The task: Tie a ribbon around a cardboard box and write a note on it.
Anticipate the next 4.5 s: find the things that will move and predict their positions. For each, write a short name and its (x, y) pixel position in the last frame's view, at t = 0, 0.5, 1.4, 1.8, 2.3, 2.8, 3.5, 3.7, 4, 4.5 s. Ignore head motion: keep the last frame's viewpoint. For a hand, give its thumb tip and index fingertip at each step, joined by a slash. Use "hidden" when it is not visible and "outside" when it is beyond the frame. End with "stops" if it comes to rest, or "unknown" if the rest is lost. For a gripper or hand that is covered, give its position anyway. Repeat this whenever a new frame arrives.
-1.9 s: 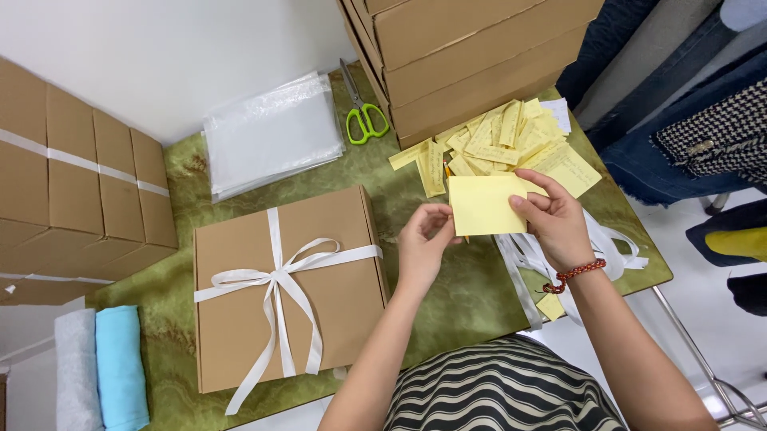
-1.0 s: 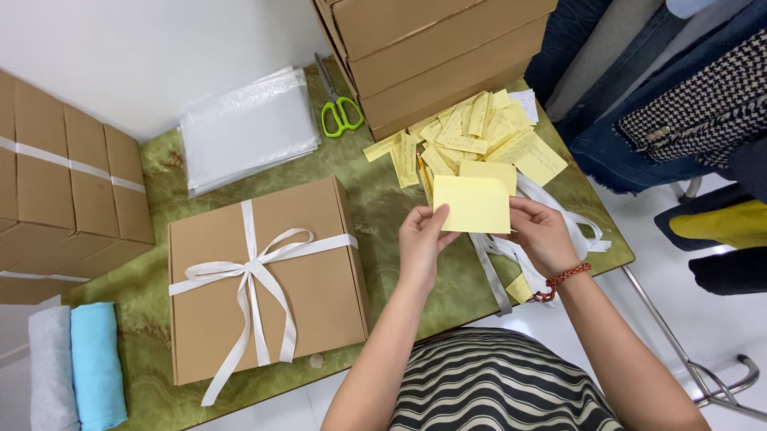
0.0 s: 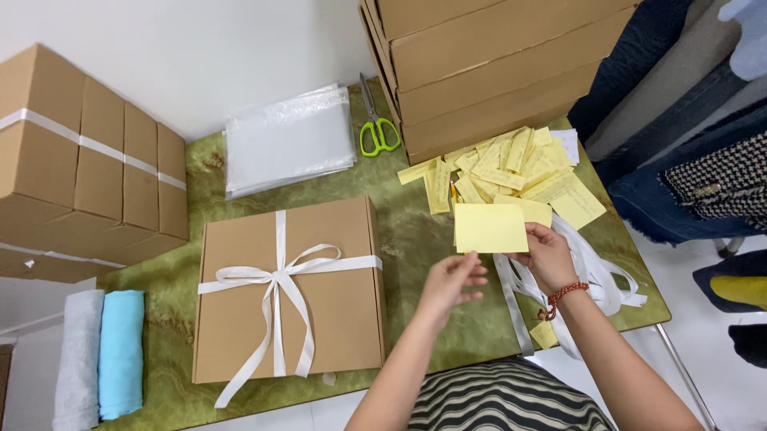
yellow sticky note: (490, 229) (485, 240) (492, 240) (496, 236) (491, 241) (444, 240) (352, 285) (349, 290) (345, 294) (364, 300)
orange pencil with pink eraser: (454, 206) (454, 206) (454, 206) (454, 206) (454, 206) (454, 206) (467, 227) (433, 218) (410, 251) (379, 317)
left hand: (475, 252)/(476, 262) (472, 245)/(469, 247) (486, 249)/(473, 242) (489, 250)/(452, 211) (465, 244)/(453, 226) (418, 248)/(404, 224) (322, 286)/(318, 268) (319, 292)/(319, 275) (312, 295)/(311, 279) (334, 299)/(332, 284)
right hand: (518, 232)/(515, 229) (507, 238)/(508, 235) (545, 229)/(565, 204) (529, 235)/(529, 200) (524, 237)/(525, 201) (499, 220)/(500, 218) (490, 254)/(502, 253) (472, 244)/(471, 256) (442, 265)/(446, 264) (398, 308)/(414, 305)

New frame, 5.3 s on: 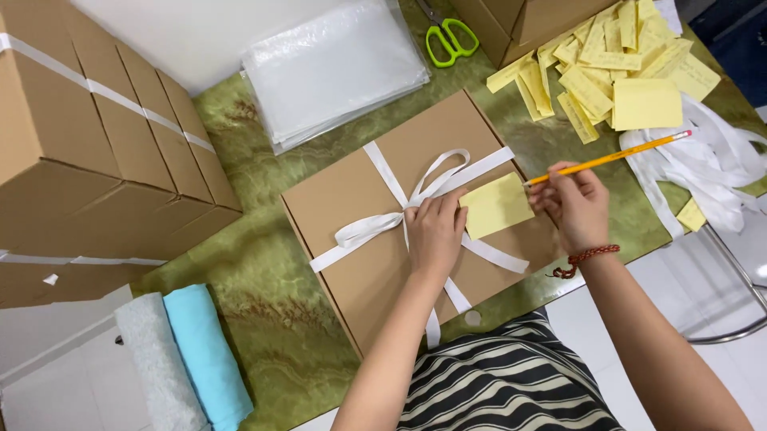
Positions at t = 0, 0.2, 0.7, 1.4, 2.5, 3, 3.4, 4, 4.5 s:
orange pencil with pink eraser: (609, 157) (588, 160) (590, 160) (570, 166) (519, 186) (511, 189) (508, 191) (507, 183) (507, 184)
left hand: (464, 209)/(464, 190) (465, 210)/(461, 189) (461, 223)/(463, 219) (479, 249)/(476, 230) (472, 242)/(470, 224) stops
right hand: (554, 173)/(552, 170) (543, 177)/(540, 175) (533, 181)/(533, 179) (526, 177)/(524, 173) (474, 208)/(475, 203) (471, 210)/(469, 204) (472, 210)/(469, 205) (475, 205)/(474, 202) (480, 204)/(476, 201)

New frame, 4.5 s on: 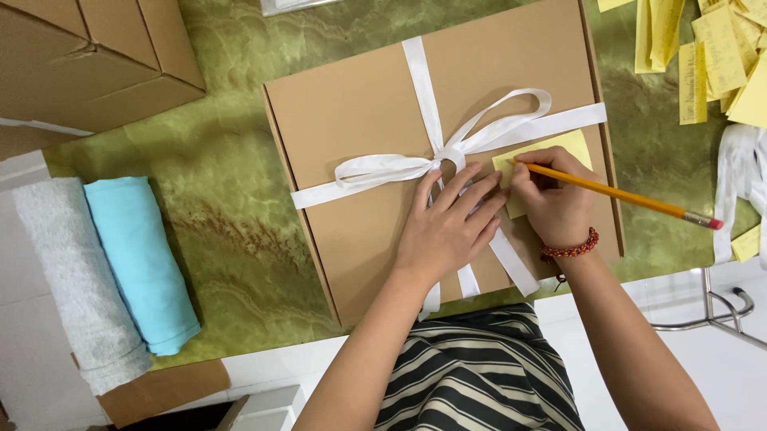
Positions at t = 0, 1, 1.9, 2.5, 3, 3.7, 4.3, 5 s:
orange pencil with pink eraser: (612, 192) (631, 190) (629, 183) (633, 183) (636, 185) stops
right hand: (520, 167)/(518, 162) (531, 163)/(531, 158) (533, 163)/(528, 160) (534, 162)/(528, 159) (537, 160)/(533, 156) (539, 161)/(536, 157) (540, 160)/(539, 152) (546, 155)/(542, 151)

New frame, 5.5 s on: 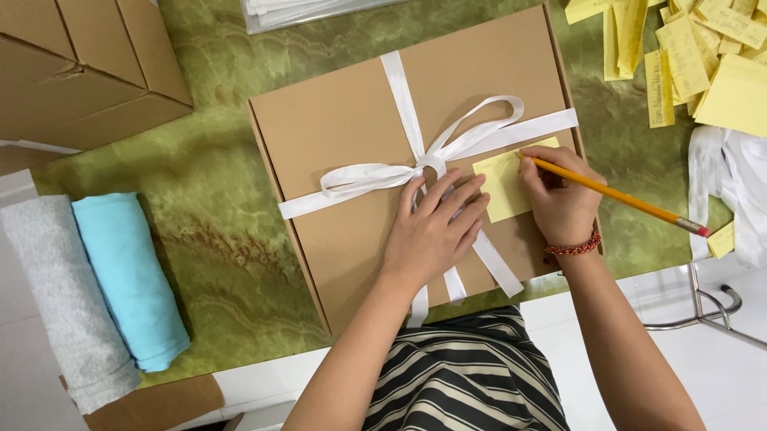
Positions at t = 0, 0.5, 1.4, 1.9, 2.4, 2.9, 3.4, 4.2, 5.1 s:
orange pencil with pink eraser: (611, 193) (630, 183) (628, 185) (629, 184) (635, 188) (632, 186) (638, 186) (600, 207) (577, 200)
right hand: (528, 161)/(522, 154) (540, 160)/(535, 155) (545, 160)/(540, 154) (545, 159)/(540, 154) (553, 157)/(549, 150) (549, 158)/(546, 152) (557, 156)/(554, 150) (507, 175)/(510, 166) (494, 179)/(488, 176)

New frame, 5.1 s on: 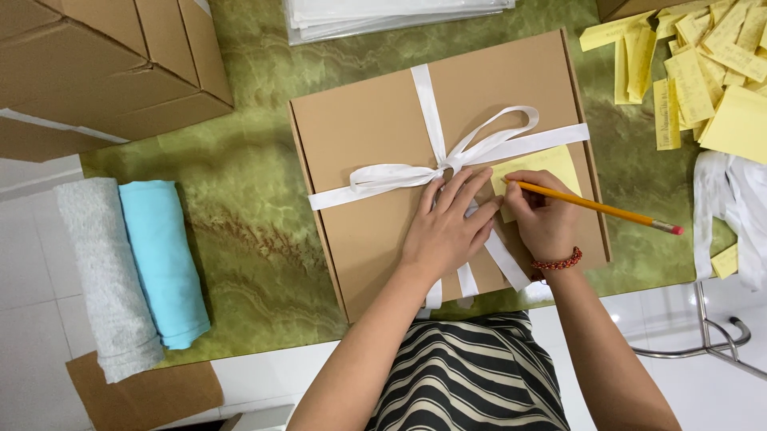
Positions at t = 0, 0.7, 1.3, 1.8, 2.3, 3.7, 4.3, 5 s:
orange pencil with pink eraser: (591, 205) (624, 187) (600, 199) (602, 193) (604, 188) (613, 192) (615, 189) (621, 189)
right hand: (511, 184)/(506, 181) (532, 179)/(528, 176) (519, 178)/(521, 169) (522, 182)/(518, 177) (525, 181)/(521, 177) (533, 179)/(528, 175) (534, 181)/(530, 176) (540, 179)/(535, 176)

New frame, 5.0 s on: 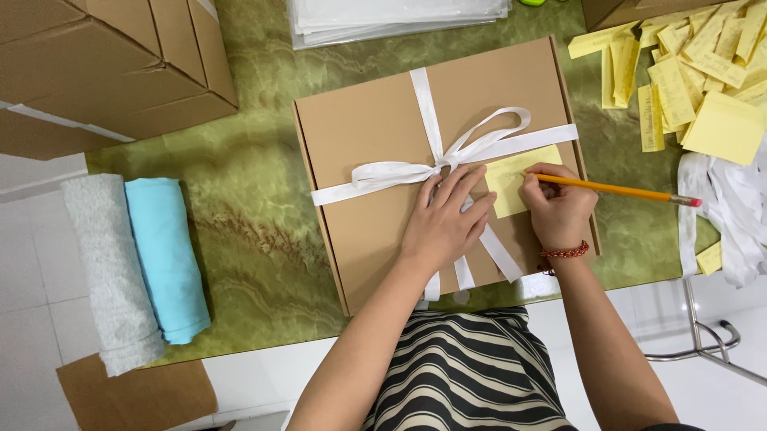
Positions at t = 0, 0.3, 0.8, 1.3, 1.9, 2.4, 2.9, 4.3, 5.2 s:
orange pencil with pink eraser: (610, 188) (612, 187) (612, 190) (615, 190) (623, 188) (633, 187) (630, 189) (631, 197) (634, 198)
right hand: (533, 178)/(529, 175) (535, 179)/(531, 174) (536, 172)/(533, 168) (538, 175)/(536, 170) (543, 178)/(539, 174) (549, 174)/(546, 169) (550, 173)/(547, 168) (558, 172)/(556, 167) (559, 169)/(558, 163)

